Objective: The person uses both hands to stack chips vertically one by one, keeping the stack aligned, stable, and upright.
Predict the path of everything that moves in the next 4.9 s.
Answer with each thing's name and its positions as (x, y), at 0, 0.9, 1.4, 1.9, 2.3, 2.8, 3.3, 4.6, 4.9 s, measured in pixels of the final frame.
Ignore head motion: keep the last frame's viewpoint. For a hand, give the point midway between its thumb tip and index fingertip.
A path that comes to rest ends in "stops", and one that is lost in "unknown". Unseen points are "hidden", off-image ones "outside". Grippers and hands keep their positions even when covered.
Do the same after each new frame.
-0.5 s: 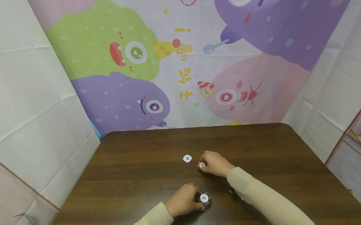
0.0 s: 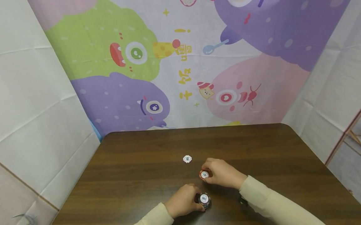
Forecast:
red poker chip: (204, 175) (206, 194) (205, 195) stops
right hand: (200, 172) (202, 191) (200, 192) (200, 193) (200, 193) (199, 183) (193, 163) (185, 158) (185, 158)

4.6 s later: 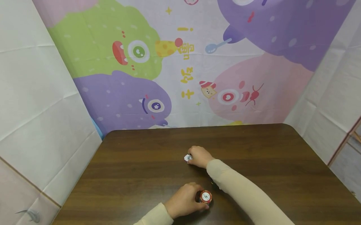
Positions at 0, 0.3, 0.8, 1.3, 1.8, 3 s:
white poker chip: (188, 158) (188, 158) (189, 159) (194, 161) (202, 170) (206, 194)
right hand: (186, 157) (186, 157) (187, 157) (191, 159) (199, 168) (202, 191)

